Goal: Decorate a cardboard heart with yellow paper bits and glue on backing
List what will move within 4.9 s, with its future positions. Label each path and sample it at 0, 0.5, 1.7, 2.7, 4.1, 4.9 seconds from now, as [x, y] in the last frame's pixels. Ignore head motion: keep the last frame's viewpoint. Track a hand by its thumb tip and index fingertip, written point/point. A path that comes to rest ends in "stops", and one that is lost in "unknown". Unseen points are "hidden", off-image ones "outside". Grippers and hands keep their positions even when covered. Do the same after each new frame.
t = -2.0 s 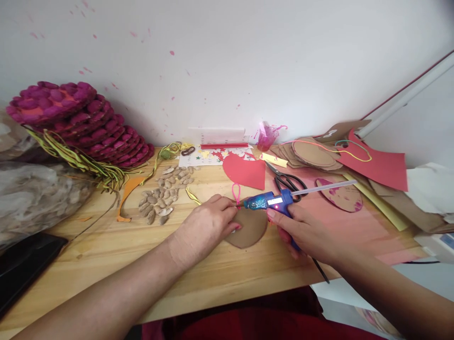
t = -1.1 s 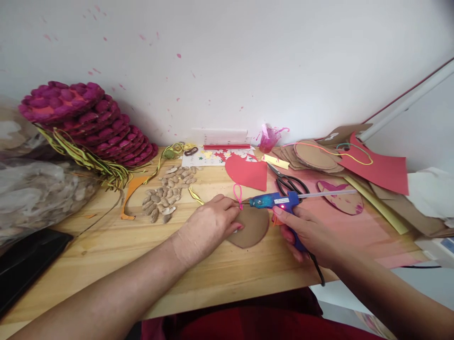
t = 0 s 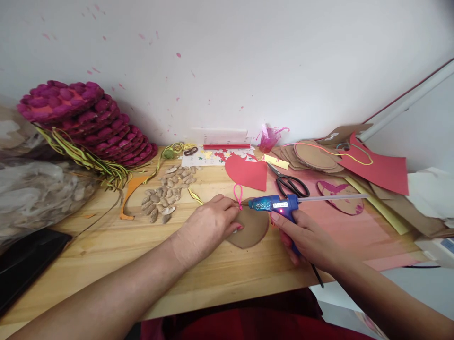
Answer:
left hand: [241, 224]/[242, 216] [241, 224]/[243, 215] [241, 224]/[243, 215] [240, 224]/[242, 215] [239, 224]/[241, 217] [232, 211]/[237, 215]
right hand: [271, 213]/[282, 229] [271, 213]/[281, 228] [272, 205]/[280, 220] [276, 210]/[283, 227] stops

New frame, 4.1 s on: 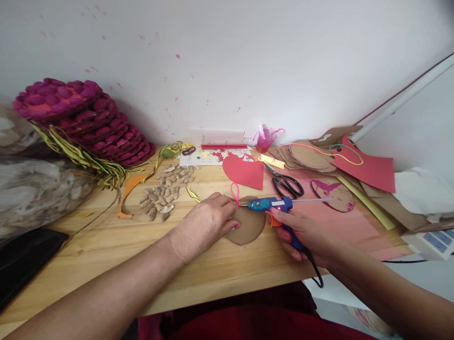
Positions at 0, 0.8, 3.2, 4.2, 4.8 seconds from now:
blue hot glue gun: [279, 205] [279, 204] [282, 212] [309, 209] [319, 249]
short yellow and dark string: [192, 194] [192, 194] [192, 194] [253, 258] [287, 311]
left hand: [236, 221]/[238, 214] [229, 208]/[234, 212] outside [239, 255]/[239, 255] [268, 303]/[275, 307]
right hand: [271, 209]/[279, 224] [272, 209]/[281, 225] [274, 215]/[281, 229] [284, 236]/[284, 228] [298, 309]/[289, 269]

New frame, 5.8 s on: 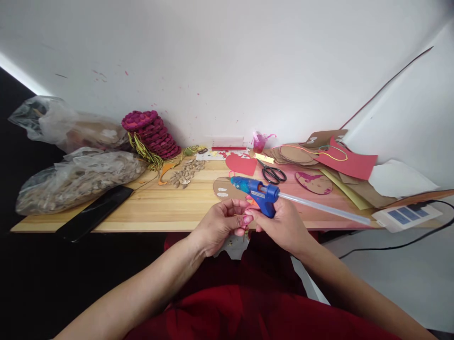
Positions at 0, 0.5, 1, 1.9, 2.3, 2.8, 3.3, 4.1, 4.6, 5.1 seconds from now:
short yellow and dark string: [246, 227] [239, 216] [246, 224] [237, 217] [218, 217] [223, 214] stops
left hand: [255, 218]/[250, 207] [235, 221]/[239, 223] [252, 215]/[250, 215] [233, 221]/[233, 228] [213, 217]/[216, 219] [221, 212]/[228, 207] stops
right hand: [249, 210]/[247, 202] [250, 210]/[248, 204] [247, 211]/[248, 209] [242, 207]/[245, 204] [262, 201]/[265, 213] [256, 204]/[267, 218] [254, 203]/[262, 215] [253, 204]/[268, 216] stops

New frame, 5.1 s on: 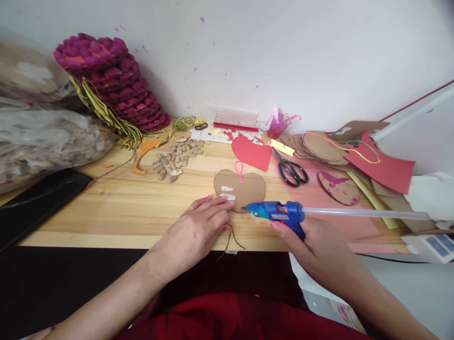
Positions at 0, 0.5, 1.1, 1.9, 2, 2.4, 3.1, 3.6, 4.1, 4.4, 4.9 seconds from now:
blue hot glue gun: [282, 212] [279, 209] [280, 209] [275, 205] [277, 201] [274, 187] [258, 170] [277, 189] [271, 182] [270, 174] [270, 191]
short yellow and dark string: [231, 232] [231, 232] [231, 232] [245, 232] [244, 227] [246, 220] [239, 211] [254, 227] [247, 220] [246, 217] [248, 228]
left hand: [227, 227]/[237, 215] [226, 226]/[236, 216] [226, 225]/[236, 216] [231, 235]/[244, 229] [228, 234]/[240, 228] [228, 237]/[240, 232] [230, 229]/[235, 229] [247, 229]/[257, 229] [233, 234]/[238, 234] [233, 229]/[238, 228] [243, 229]/[253, 230]
right hand: [276, 224]/[297, 243] [274, 218]/[288, 234] [276, 220]/[295, 240] [248, 238]/[254, 237] [251, 229]/[257, 227] [253, 207]/[257, 206] [243, 189]/[246, 187] [254, 231]/[257, 219] [253, 210]/[257, 201] [255, 194]/[259, 191] [253, 229]/[254, 219]

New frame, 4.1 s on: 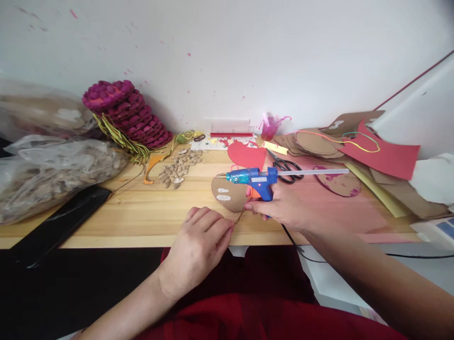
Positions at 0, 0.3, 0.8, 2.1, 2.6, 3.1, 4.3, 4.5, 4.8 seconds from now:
blue hot glue gun: [259, 179] [258, 172] [256, 187] [240, 177] [237, 181] [236, 182] [286, 188] [284, 209] [276, 210]
short yellow and dark string: [240, 215] [239, 213] [238, 221] [235, 207] [234, 206] [234, 207] [234, 203] stops
left hand: [228, 229]/[232, 228] [227, 224]/[231, 223] [234, 222]/[242, 222] [226, 225]/[235, 222] [226, 228]/[235, 221] [227, 227]/[234, 221] [228, 227]/[234, 216] [229, 229]/[238, 216] [230, 229]/[238, 217]
right hand: [244, 206]/[249, 198] [246, 192]/[250, 189] [241, 221]/[244, 214] [234, 192]/[233, 185] [236, 191]/[233, 182] [235, 192]/[229, 178] [279, 192]/[280, 206] [279, 213]/[283, 232] [271, 214]/[276, 231]

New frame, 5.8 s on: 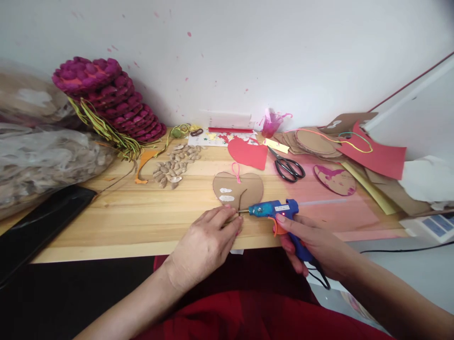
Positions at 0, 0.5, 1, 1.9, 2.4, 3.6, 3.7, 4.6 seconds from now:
blue hot glue gun: [282, 211] [283, 194] [278, 199] [279, 202] [280, 202] [279, 204] [279, 202] [274, 196]
right hand: [276, 215]/[285, 234] [276, 198]/[280, 212] [271, 205]/[278, 219] [272, 209]/[280, 223] [275, 207]/[280, 221] [273, 209]/[281, 224] [272, 208]/[279, 223] [268, 207]/[280, 221]

